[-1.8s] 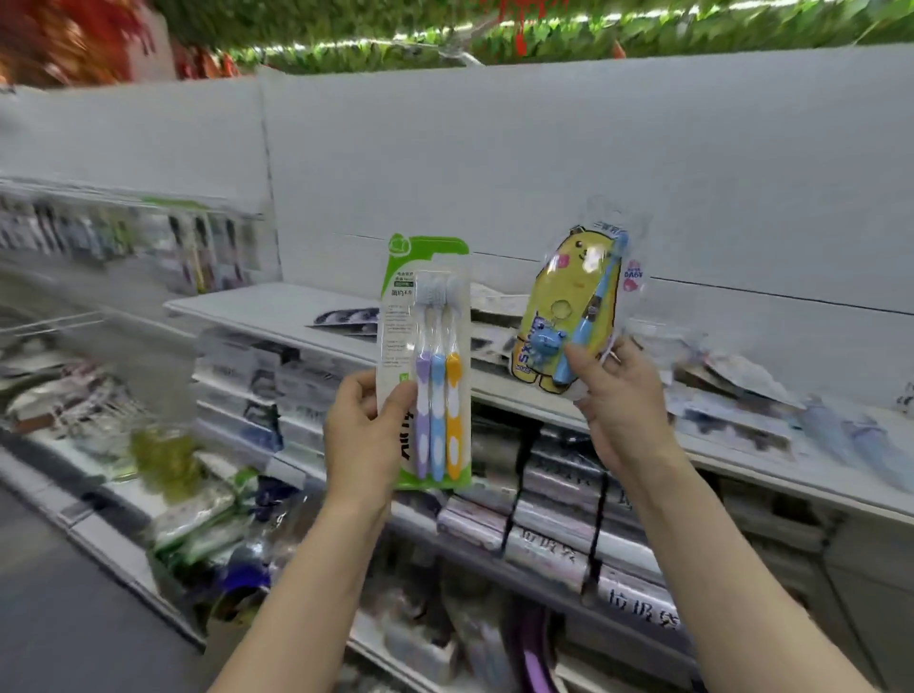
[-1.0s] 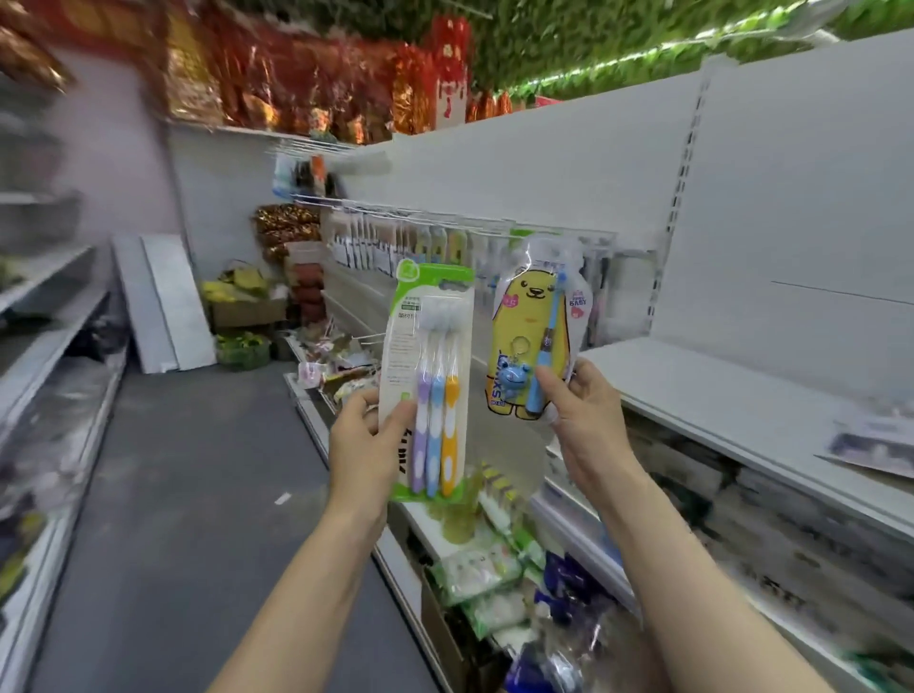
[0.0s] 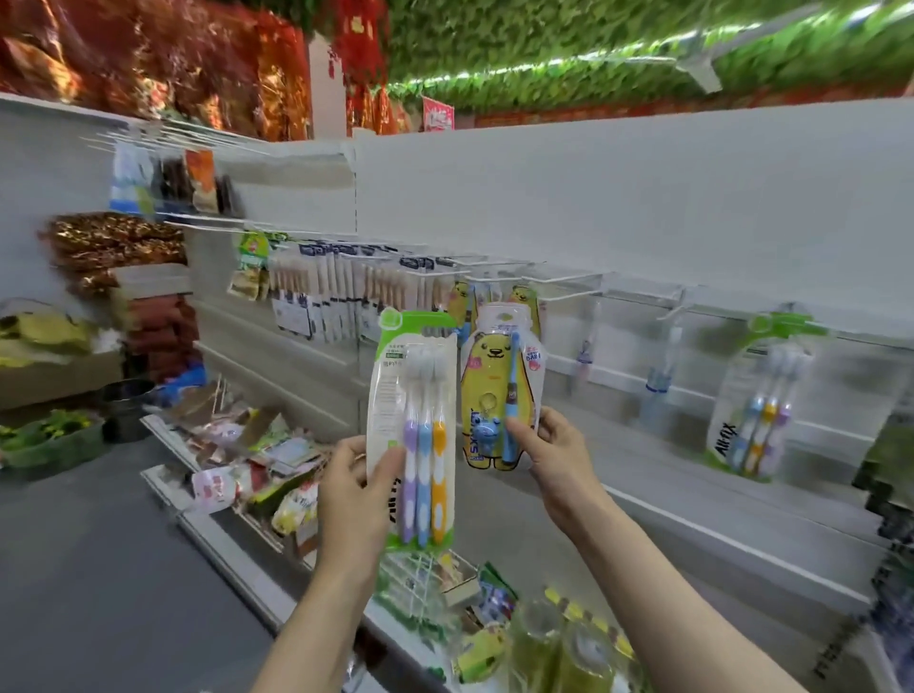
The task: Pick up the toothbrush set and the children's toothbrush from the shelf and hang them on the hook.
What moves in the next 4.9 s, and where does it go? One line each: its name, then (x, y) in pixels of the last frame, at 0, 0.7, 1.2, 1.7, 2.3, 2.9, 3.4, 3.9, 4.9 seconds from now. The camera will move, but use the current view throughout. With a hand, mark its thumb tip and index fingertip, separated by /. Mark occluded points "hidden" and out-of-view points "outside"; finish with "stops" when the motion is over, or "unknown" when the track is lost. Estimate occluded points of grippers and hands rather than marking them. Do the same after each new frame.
green three-toothbrush pack: (414, 429) (391, 349) (408, 334) (414, 331) (369, 323) (360, 332) (348, 336) (359, 333) (514, 405)
yellow bear children's toothbrush pack: (500, 389) (451, 339) (461, 340) (456, 333) (446, 331) (425, 340) (412, 324) (431, 320) (445, 315)
left hand: (396, 449)/(391, 446) (372, 358)/(370, 356) (382, 339)/(382, 337) (382, 337)/(381, 333) (343, 332)/(338, 327) (333, 344)/(327, 337) (321, 348)/(314, 341) (330, 343)/(327, 337) (478, 417)/(476, 414)
right hand: (505, 422)/(506, 410) (453, 364)/(457, 356) (456, 365)/(464, 359) (437, 347)/(465, 351) (426, 352)/(450, 349) (416, 364)/(431, 356) (405, 346)/(412, 338) (423, 342)/(429, 336) (524, 361)/(525, 364)

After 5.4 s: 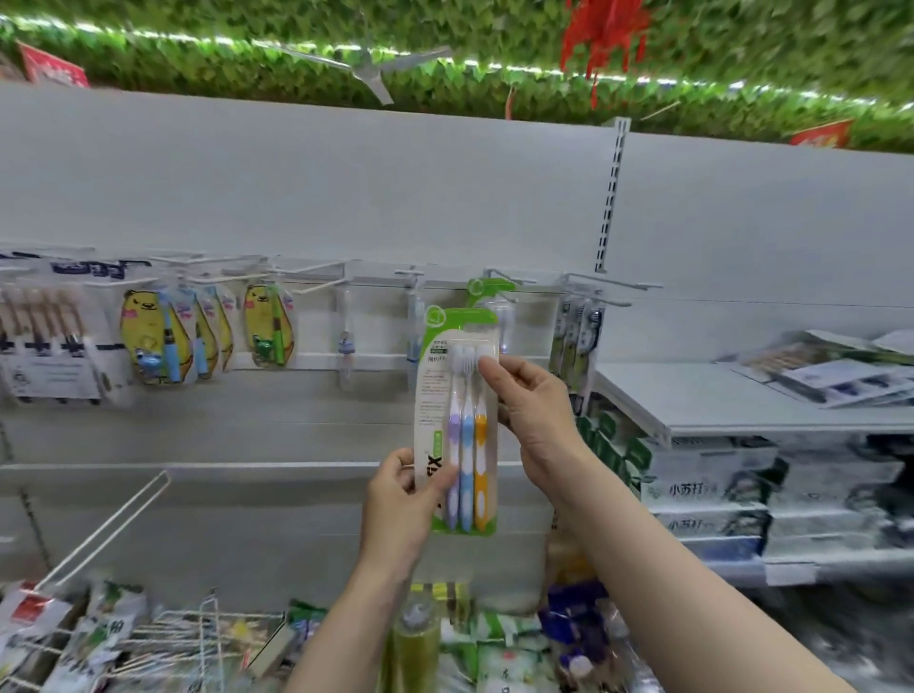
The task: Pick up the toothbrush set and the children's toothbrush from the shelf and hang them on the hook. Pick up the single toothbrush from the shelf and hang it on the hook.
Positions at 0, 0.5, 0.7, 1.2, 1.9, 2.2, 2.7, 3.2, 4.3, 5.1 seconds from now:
green three-toothbrush pack: (457, 420) (470, 380) (475, 372) (493, 356) stops
left hand: (451, 467)/(440, 459) (468, 412)/(453, 408) (471, 406)/(458, 399) (488, 392)/(477, 385) (492, 389)/(454, 372) (647, 404)/(605, 373) outside outside outside outside
right hand: (480, 365)/(477, 367) (493, 328)/(489, 338) (499, 332)/(496, 336) (513, 330)/(511, 329) (546, 335)/(543, 334) (711, 366)/(706, 358) outside outside outside outside

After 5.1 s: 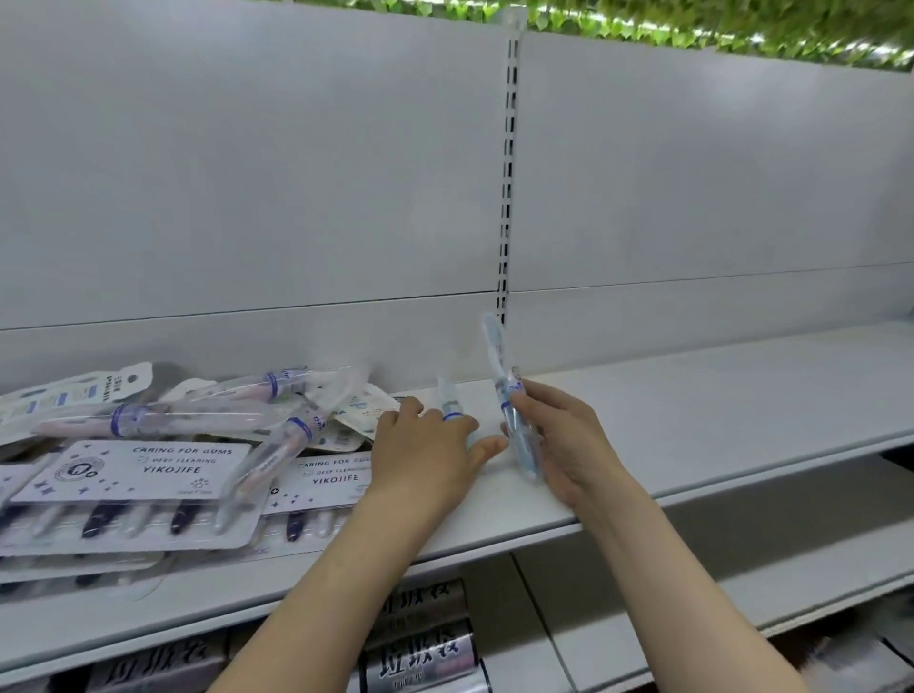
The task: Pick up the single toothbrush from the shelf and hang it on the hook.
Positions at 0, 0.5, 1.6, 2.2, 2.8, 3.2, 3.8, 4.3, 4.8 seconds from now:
blue toothbrush in clear case: (510, 397) (521, 388) outside hidden hidden hidden hidden hidden hidden
blue toothbrush in clear case: (450, 406) (464, 389) outside hidden hidden hidden hidden hidden hidden
left hand: (502, 433)/(473, 421) (464, 403)/(436, 382) outside unknown
right hand: (511, 397)/(504, 388) (520, 390)/(521, 374) outside unknown

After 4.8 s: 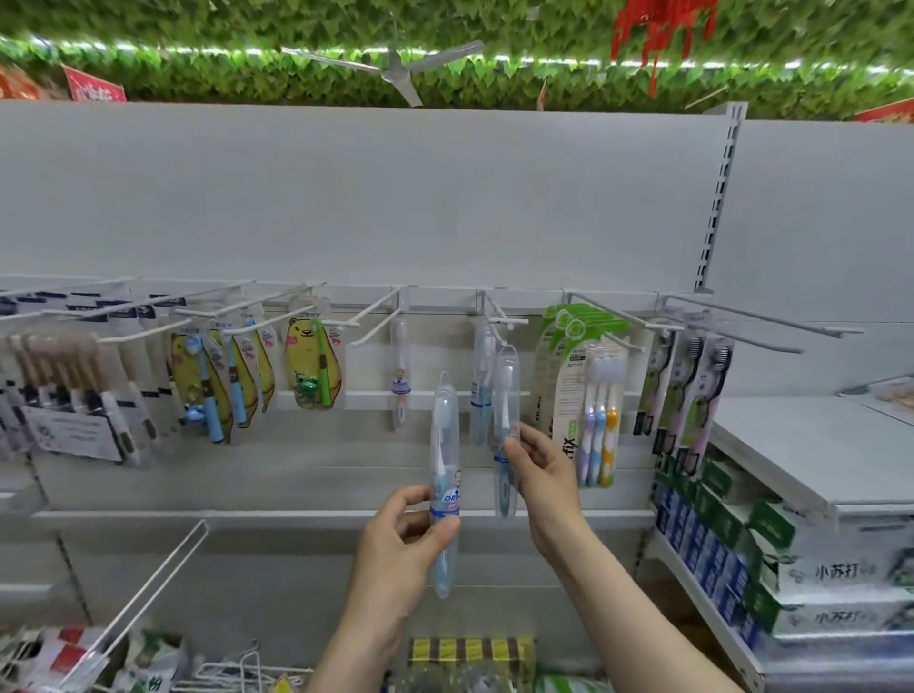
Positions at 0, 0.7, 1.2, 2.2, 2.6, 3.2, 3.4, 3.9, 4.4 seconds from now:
blue toothbrush in clear case: (507, 433) (512, 439) (495, 424) (497, 355) hidden hidden hidden hidden hidden
blue toothbrush in clear case: (444, 489) (444, 487) (437, 487) (504, 486) (522, 464) (501, 421) (497, 410) (497, 414) (508, 440)
left hand: (459, 520)/(444, 493) (460, 512)/(444, 484) (453, 511)/(437, 483) (509, 511)/(501, 477) (526, 502)/(515, 471) (502, 460)/(495, 434) (493, 453)/(489, 431) (490, 460)/(482, 438) (582, 588)/(554, 512)
right hand: (505, 441)/(506, 426) (510, 452)/(514, 425) (496, 435)/(498, 417) (497, 439)/(495, 418) (505, 419)/(510, 402) (490, 395)/(494, 383) (485, 390)/(490, 378) (486, 403)/(494, 391) (659, 552)/(653, 501)

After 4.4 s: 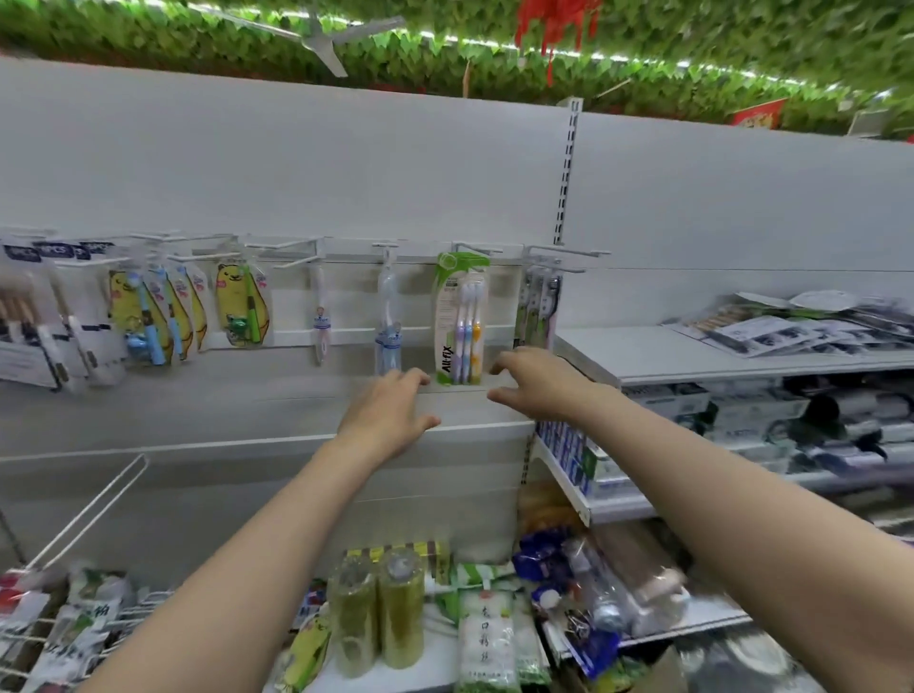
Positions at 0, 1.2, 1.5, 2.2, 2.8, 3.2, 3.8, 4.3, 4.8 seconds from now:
left hand: (437, 417)/(424, 378) outside outside outside outside outside/(897, 294) outside outside outside
right hand: (484, 391)/(488, 367) outside outside outside outside outside outside outside outside

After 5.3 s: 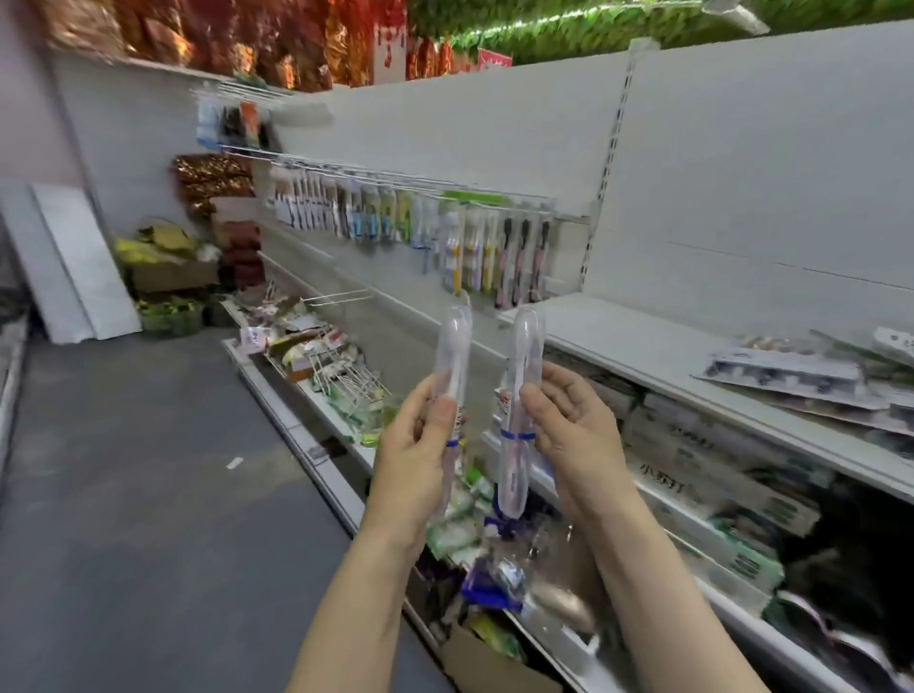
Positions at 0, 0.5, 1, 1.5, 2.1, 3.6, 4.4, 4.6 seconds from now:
pink toothbrush in clear case: (520, 414) (378, 303) (371, 254) (375, 234) (353, 227) (399, 227) hidden hidden
pink toothbrush in clear case: (448, 412) (325, 297) (331, 247) (344, 223) (325, 222) (341, 227) (326, 213) (335, 215)
left hand: (453, 393)/(459, 368) (330, 293)/(333, 283) (339, 248)/(336, 241) (358, 232)/(363, 228) (340, 231)/(343, 224) (356, 236)/(360, 230) (345, 224)/(351, 220) (354, 226)/(359, 221)
right hand: (522, 389)/(531, 367) (377, 289)/(384, 275) (369, 242)/(376, 232) (373, 229)/(382, 221) (352, 221)/(359, 212) (397, 219)/(413, 217) (350, 195)/(353, 194) (361, 196)/(365, 197)

